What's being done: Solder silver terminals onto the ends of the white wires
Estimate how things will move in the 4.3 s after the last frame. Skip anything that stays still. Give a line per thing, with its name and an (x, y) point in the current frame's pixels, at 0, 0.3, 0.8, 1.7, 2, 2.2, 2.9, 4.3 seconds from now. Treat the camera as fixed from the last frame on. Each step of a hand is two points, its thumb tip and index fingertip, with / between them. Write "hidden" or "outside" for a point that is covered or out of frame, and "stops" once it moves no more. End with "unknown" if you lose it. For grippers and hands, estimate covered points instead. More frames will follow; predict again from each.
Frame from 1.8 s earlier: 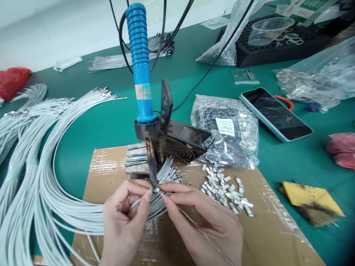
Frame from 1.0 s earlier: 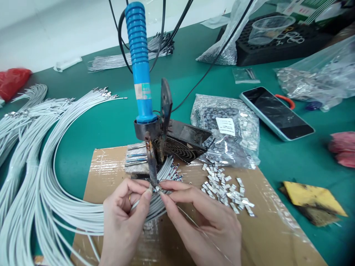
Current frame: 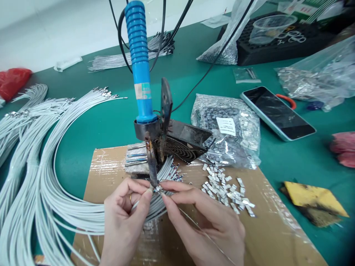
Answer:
small silver terminal: (158, 188) (158, 189) (157, 189) (157, 190) (158, 190) (158, 190) (159, 193) outside
thin solder wire: (200, 228) (199, 227) (199, 227) (199, 230) (199, 229) (200, 229) (201, 231) outside
left hand: (150, 188)/(149, 197) (150, 188)/(150, 197) (151, 187)/(149, 196) (151, 188)/(148, 196) (153, 187)/(148, 196) (153, 188)/(150, 197) (158, 191)/(152, 202) unknown
right hand: (167, 195)/(166, 207) (167, 195)/(166, 206) (167, 196)/(164, 206) (167, 197)/(165, 208) (168, 197)/(165, 208) (167, 196)/(165, 207) (170, 197)/(169, 209) (167, 240)/outside

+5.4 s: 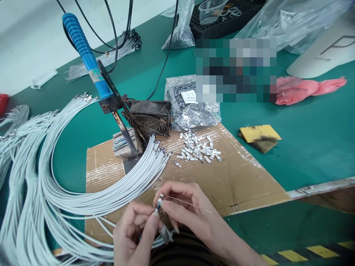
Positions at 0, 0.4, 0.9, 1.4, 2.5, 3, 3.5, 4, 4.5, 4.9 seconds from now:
white wire: (155, 216) (155, 215) (155, 216) (155, 216) (152, 247) (152, 247) hidden hidden hidden hidden
white wire: hidden hidden hidden hidden hidden (128, 208) (168, 237) (151, 203) (149, 207) (144, 217)
small silver terminal: (178, 165) (178, 165) (178, 165) (178, 165) (178, 165) (178, 165) (175, 167) (169, 193) (160, 205) (163, 210)
thin solder wire: (189, 204) (188, 204) (188, 207) (197, 205) (231, 181) (254, 185) (210, 189) (206, 202) (197, 210) (203, 212)
right hand: (155, 200)/(159, 208) (155, 202)/(160, 208) (154, 204)/(161, 210) (163, 188)/(157, 211) (225, 160)/(193, 174) (225, 156)/(200, 169) (178, 166)/(177, 168) (168, 189)/(169, 195) (160, 200)/(153, 204) (163, 205)/(157, 214)

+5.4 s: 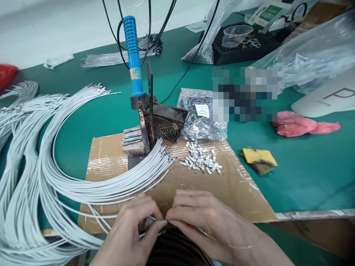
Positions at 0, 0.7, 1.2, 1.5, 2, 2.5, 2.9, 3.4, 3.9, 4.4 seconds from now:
white wire: (151, 228) (145, 208) (147, 211) (143, 209) (144, 213) (145, 213) (139, 211) (140, 214) (149, 204) (144, 211)
small silver terminal: (166, 207) (167, 205) (170, 208) (172, 201) (166, 210) (168, 210) (174, 199) (160, 209) hidden hidden
thin solder wire: (203, 214) (204, 212) (204, 210) (205, 205) (205, 215) (205, 215) (206, 203) (195, 213) (192, 228) (195, 222)
left hand: (162, 218)/(159, 233) (160, 198)/(155, 214) (167, 200)/(153, 216) (160, 198)/(148, 215) (155, 203)/(151, 220) (160, 205)/(154, 221) (152, 199)/(142, 217) (160, 204)/(149, 218) (157, 195)/(152, 208) (166, 198)/(155, 209)
right hand: (170, 216)/(167, 231) (163, 201)/(159, 207) (168, 202)/(168, 208) (172, 195)/(169, 198) (163, 205)/(157, 215) (162, 211)/(161, 217) (174, 192)/(172, 195) (156, 202)/(155, 210) (157, 203)/(151, 207) (168, 206)/(155, 210)

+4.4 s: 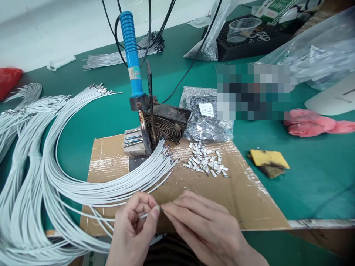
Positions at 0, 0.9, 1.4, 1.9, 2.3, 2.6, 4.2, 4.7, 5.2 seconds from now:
white wire: (145, 216) (144, 214) (144, 214) (144, 214) (142, 211) (142, 210) hidden hidden (142, 225)
small silver terminal: hidden (165, 210) (167, 210) (173, 203) (178, 197) hidden hidden hidden (176, 192)
thin solder wire: (199, 229) (205, 218) (209, 221) (215, 219) (221, 217) (215, 215) hidden hidden hidden
red-handled scissors: hidden hidden hidden hidden hidden hidden (256, 86) (252, 74) (222, 151)
left hand: (167, 203)/(157, 213) (154, 202)/(152, 210) (159, 201)/(154, 212) (166, 200)/(155, 211) (167, 201)/(155, 207) (158, 199)/(150, 206) unknown
right hand: (170, 211)/(157, 214) (163, 203)/(153, 209) (164, 205)/(159, 211) (183, 206)/(171, 203) (177, 191)/(176, 196) (175, 184)/(170, 187) (257, 82)/(261, 78) (252, 63)/(258, 57) unknown

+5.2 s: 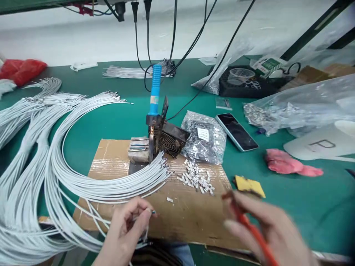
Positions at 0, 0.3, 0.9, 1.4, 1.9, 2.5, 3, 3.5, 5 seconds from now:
white wire: (139, 217) (132, 222) (133, 221) (130, 219) (129, 222) (132, 222) (128, 217) (127, 218) (134, 223)
thin solder wire: hidden (183, 256) (188, 258) (192, 259) hidden hidden (187, 240) (180, 244) (179, 250)
red-handled scissors: (213, 170) (169, 245) (166, 240) (170, 234) (166, 236) (164, 238) (171, 230) (163, 230) (164, 234)
left hand: (155, 203)/(153, 218) (154, 214)/(148, 224) (146, 214)/(148, 223) (148, 212)/(146, 220) (144, 209)/(143, 224) (145, 215)/(148, 226) (138, 204)/(140, 219) (140, 205)/(141, 221) (147, 213)/(145, 227)

